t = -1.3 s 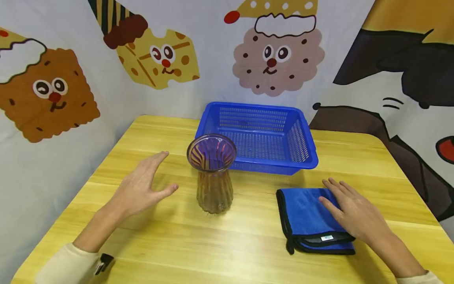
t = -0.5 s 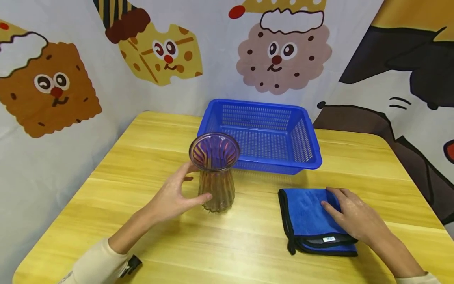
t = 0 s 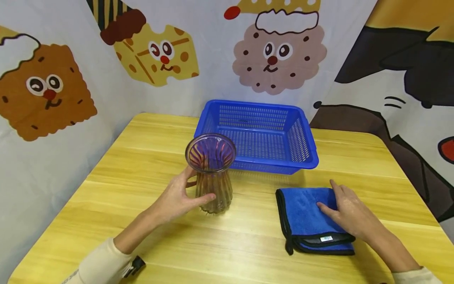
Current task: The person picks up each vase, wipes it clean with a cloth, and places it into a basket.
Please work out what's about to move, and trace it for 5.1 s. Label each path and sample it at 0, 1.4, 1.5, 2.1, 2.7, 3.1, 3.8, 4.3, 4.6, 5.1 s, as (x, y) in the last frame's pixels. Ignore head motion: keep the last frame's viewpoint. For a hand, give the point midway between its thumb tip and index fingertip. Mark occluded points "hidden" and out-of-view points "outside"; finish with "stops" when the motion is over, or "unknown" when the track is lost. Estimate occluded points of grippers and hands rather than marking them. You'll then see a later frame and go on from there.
purple ribbed glass vase: (213, 174) (213, 174) (213, 174) (216, 176) (218, 176) (221, 177) (229, 180) (234, 181) (238, 182) (243, 184)
blue cloth with black trim: (314, 219) (313, 215) (313, 216) (312, 213) (311, 204) (309, 200) (305, 198) (300, 195) (296, 194) (298, 190)
left hand: (212, 176) (211, 176) (211, 176) (214, 177) (217, 176) (220, 177) (228, 181) (233, 182) (238, 183) (242, 185)
right hand: (326, 193) (326, 196) (325, 196) (323, 193) (326, 186) (325, 182) (322, 182) (316, 179) (312, 177) (312, 174)

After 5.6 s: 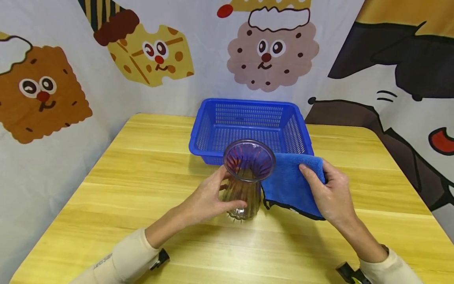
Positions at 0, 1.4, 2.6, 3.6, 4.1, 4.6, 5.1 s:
blue cloth with black trim: (292, 183) (282, 195) (276, 200) stops
right hand: (301, 166) (283, 178) (274, 189) (276, 196) (277, 199) (277, 202) (276, 204)

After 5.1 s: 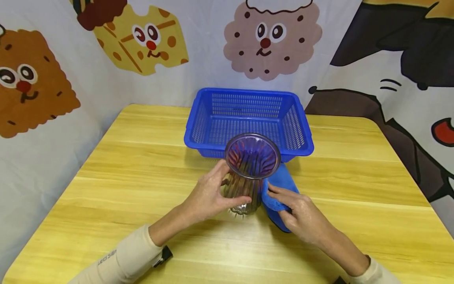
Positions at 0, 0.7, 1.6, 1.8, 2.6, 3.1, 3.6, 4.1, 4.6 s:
blue cloth with black trim: (277, 196) (278, 190) (281, 187) (281, 187) (280, 192) (285, 197) (293, 182) (284, 189) (283, 192)
right hand: (275, 200) (273, 202) (274, 205) (274, 208) (274, 201) (294, 186) (306, 175) (288, 180) (288, 184)

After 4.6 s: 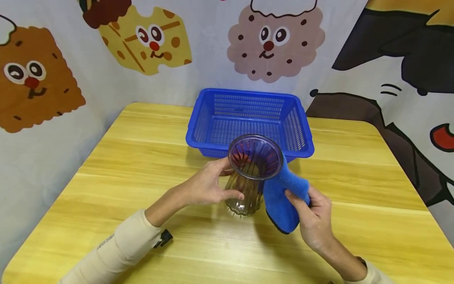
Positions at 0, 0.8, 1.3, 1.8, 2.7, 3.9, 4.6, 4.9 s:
blue cloth with black trim: (282, 194) (277, 201) (276, 201) (276, 202) (274, 199) (279, 193) (283, 193) (284, 194)
right hand: (288, 186) (279, 188) (279, 192) (278, 194) (279, 198) (277, 205) (276, 213) (278, 207)

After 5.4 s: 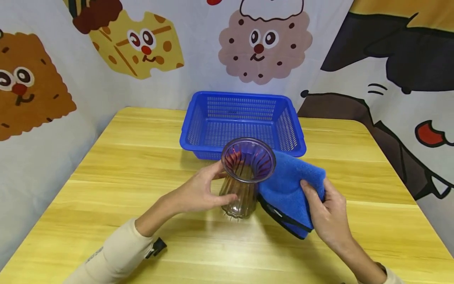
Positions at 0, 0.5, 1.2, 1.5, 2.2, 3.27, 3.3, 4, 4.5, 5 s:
blue cloth with black trim: (289, 190) (278, 188) (270, 192) (269, 197) (270, 200) (270, 200) (270, 200) (269, 200) (270, 198) (273, 192)
right hand: (301, 180) (282, 184) (270, 189) (270, 191) (272, 195) (275, 199) (275, 199) (275, 202) (273, 206) (270, 208)

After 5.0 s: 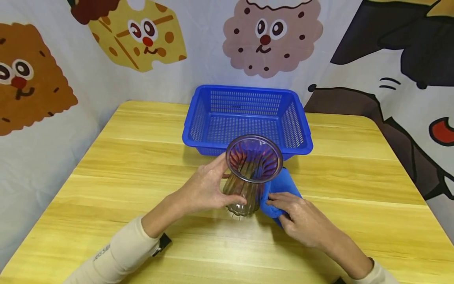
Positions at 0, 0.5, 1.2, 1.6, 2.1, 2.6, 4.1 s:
right hand: (274, 208) (282, 194) (290, 179) (277, 188) (277, 196) (276, 199) (273, 203)

